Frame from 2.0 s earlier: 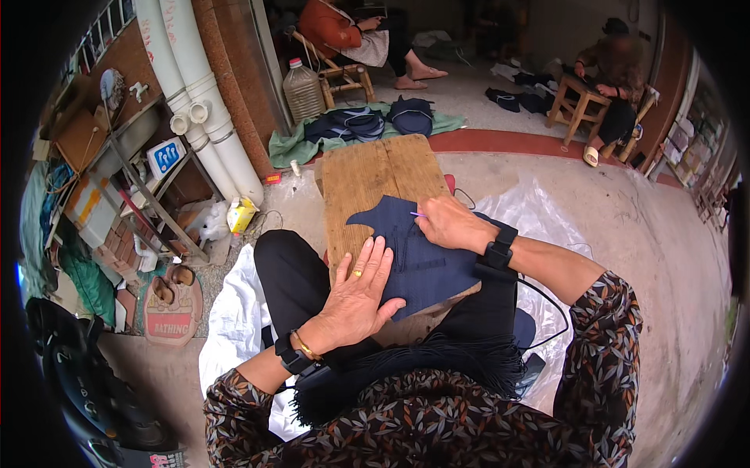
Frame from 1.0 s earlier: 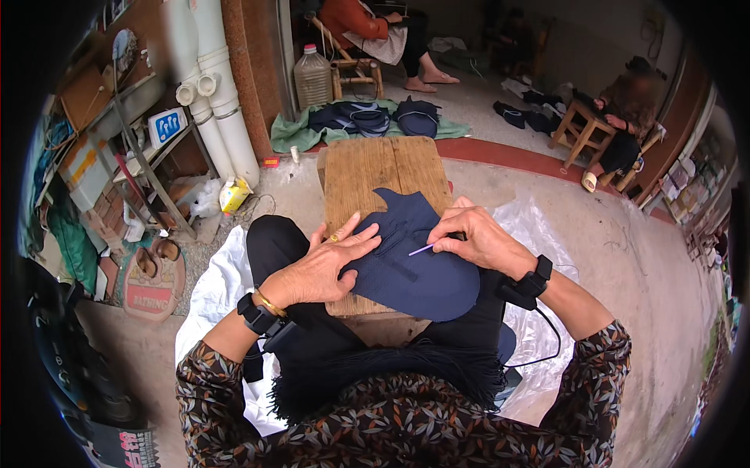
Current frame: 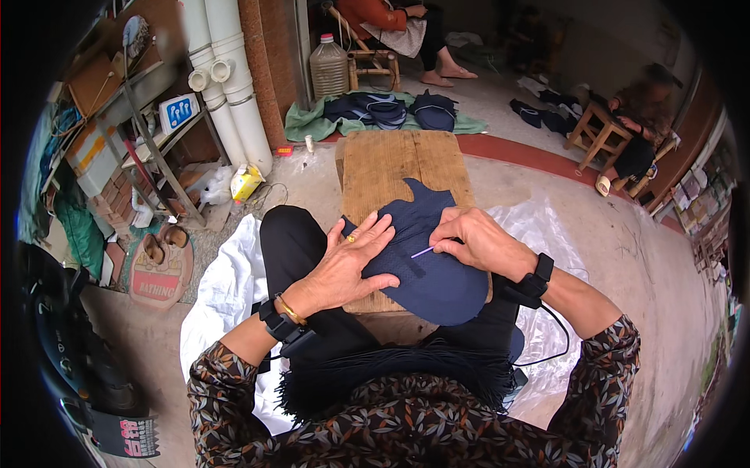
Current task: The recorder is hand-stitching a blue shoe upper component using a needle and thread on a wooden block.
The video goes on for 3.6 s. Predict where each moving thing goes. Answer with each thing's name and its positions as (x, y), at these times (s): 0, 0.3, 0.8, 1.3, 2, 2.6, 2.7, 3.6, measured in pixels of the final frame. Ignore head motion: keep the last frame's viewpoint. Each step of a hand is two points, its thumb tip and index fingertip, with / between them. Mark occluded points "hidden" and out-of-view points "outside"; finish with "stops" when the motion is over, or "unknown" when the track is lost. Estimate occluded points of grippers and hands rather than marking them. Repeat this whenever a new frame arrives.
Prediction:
purple needle with dark thread: (424, 252) (419, 253) (405, 263) (401, 264) (404, 260) (403, 260) (404, 260) (378, 274)
right hand: (438, 249)/(435, 242) (433, 247)/(434, 244) (422, 252)/(421, 242) (429, 268)/(434, 248) (407, 285)/(421, 234) (405, 286)/(414, 237) (406, 288)/(415, 239) (384, 293)/(390, 287)

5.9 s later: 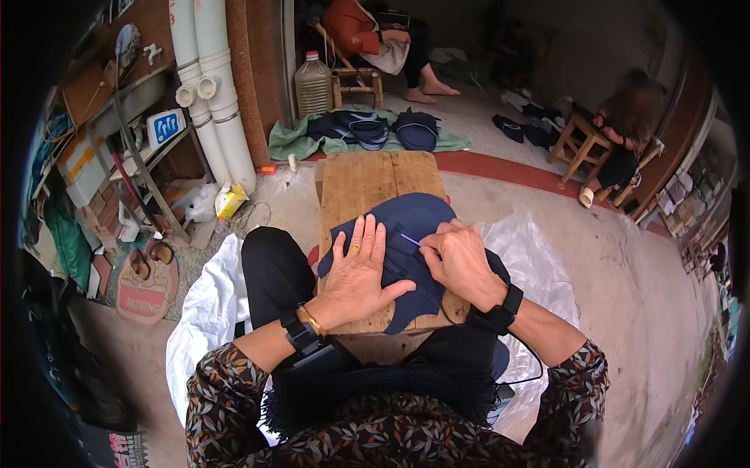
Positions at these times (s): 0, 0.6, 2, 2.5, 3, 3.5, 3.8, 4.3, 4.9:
navy blue shoe upper: hidden (393, 256) hidden (389, 257) (387, 256) (387, 252) (385, 261) (384, 285) (379, 285)
purple needle with dark thread: (412, 241) (407, 237) (406, 236) (408, 231) (402, 231) (385, 225) (391, 232) (400, 262) (401, 256)
right hand: (427, 251)/(427, 248) (418, 243)/(422, 242) (416, 243)/(421, 243) (411, 234)/(417, 239) (405, 232)/(413, 237) (393, 229)/(401, 232) (402, 241)/(412, 237) (387, 244)/(396, 239) (390, 232)/(401, 235)

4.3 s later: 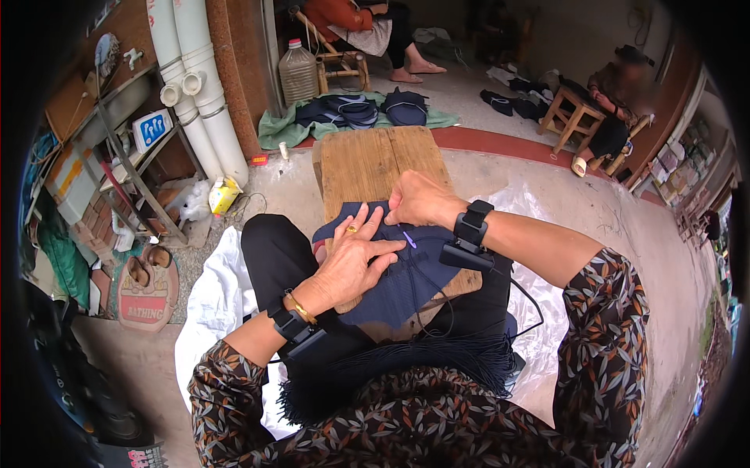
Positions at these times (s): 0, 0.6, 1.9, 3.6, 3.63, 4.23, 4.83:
purple needle with dark thread: (405, 235) (406, 230) (435, 172) (423, 193) stops
left hand: (394, 262)/(399, 246) (390, 260)/(403, 245) (409, 296)/(398, 219) (412, 260)/(418, 252) (413, 260)/(419, 252) (415, 259)/(422, 251) (414, 253)/(419, 246)
right hand: (392, 219)/(400, 213) (393, 207)/(404, 209) (434, 151)/(429, 163) (421, 185)/(416, 201) stops

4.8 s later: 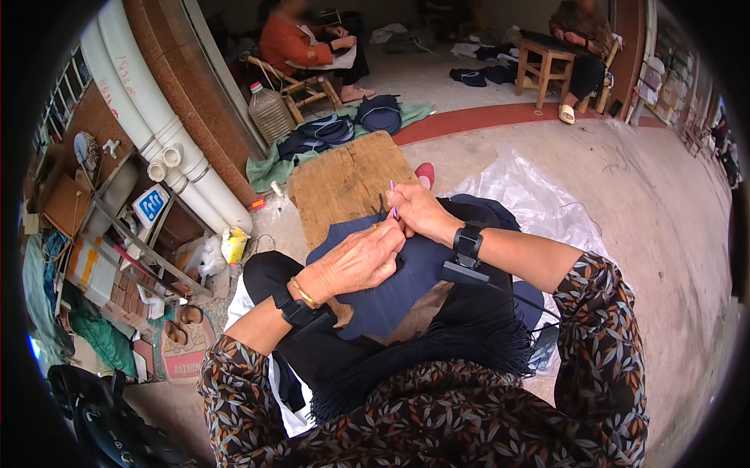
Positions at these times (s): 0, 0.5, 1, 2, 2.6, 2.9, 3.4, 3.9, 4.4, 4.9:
navy blue shoe upper: (382, 273) (383, 256) (383, 255) (383, 251) (380, 243) (375, 248) stops
purple needle with dark thread: (394, 200) (397, 195) (388, 119) (463, 152) (418, 234) (404, 254) (433, 189) (401, 257) (401, 260) (385, 254)
left hand: (391, 257)/(392, 250) (397, 296)/(366, 239) unknown
right hand: (390, 192)/(391, 209) (394, 186)/(391, 201) (382, 107)/(378, 121) (469, 162)/(463, 173) (437, 245)/(432, 235) (422, 255)/(417, 249) (441, 209)/(425, 223) (419, 264)/(418, 258) (415, 267)/(420, 268) (404, 262)/(408, 256)

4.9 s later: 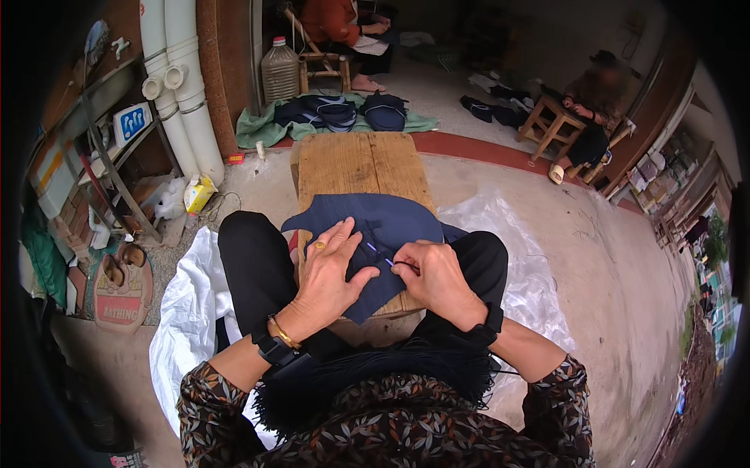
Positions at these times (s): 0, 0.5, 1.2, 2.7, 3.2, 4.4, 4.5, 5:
purple needle with dark thread: (381, 255) (386, 260) (382, 254) (380, 217) (372, 216) (395, 224) (395, 196) (346, 161)
left hand: (371, 274)/(357, 237) (374, 275)/(366, 231) (376, 276)/(363, 238) (372, 277)/(362, 265) (361, 290)/(384, 281) (387, 309)/(393, 280) (383, 310)/(395, 282) (372, 312)/(400, 284)
right hand: (397, 268)/(403, 263) (378, 228)/(365, 225) (378, 230)/(380, 235) (370, 202)/(379, 208) (362, 205)/(368, 217) (381, 223)/(391, 237) (384, 192)/(384, 208) (345, 166)/(339, 177)

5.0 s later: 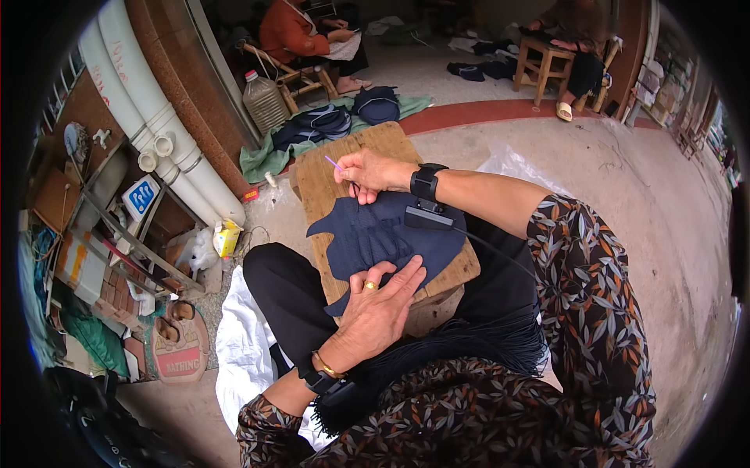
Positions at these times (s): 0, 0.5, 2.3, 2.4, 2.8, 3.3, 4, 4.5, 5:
navy blue shoe upper: (387, 246) (382, 244) (380, 245) (381, 244) (381, 246) (378, 247) (375, 254) (380, 249) (368, 231)
purple needle with dark thread: (339, 168) (351, 166) (415, 237) (416, 238) (388, 241) (381, 242) (375, 242) (370, 236) (379, 234)
left hand: (403, 305)/(421, 271) (407, 304)/(419, 281) (383, 261)/(352, 226) (384, 261)/(352, 226) (392, 261)/(354, 225) (371, 258)/(361, 240) (380, 265)/(351, 233) (400, 269)/(343, 219) (376, 257)/(338, 218)
right hand: (341, 173)/(340, 185) (348, 180)/(343, 188) (435, 234)/(427, 229) (436, 235)/(428, 230) (411, 244)/(406, 235) (402, 247)/(408, 242) (383, 242)/(388, 235) (372, 242)/(389, 235) (376, 225)/(394, 233)

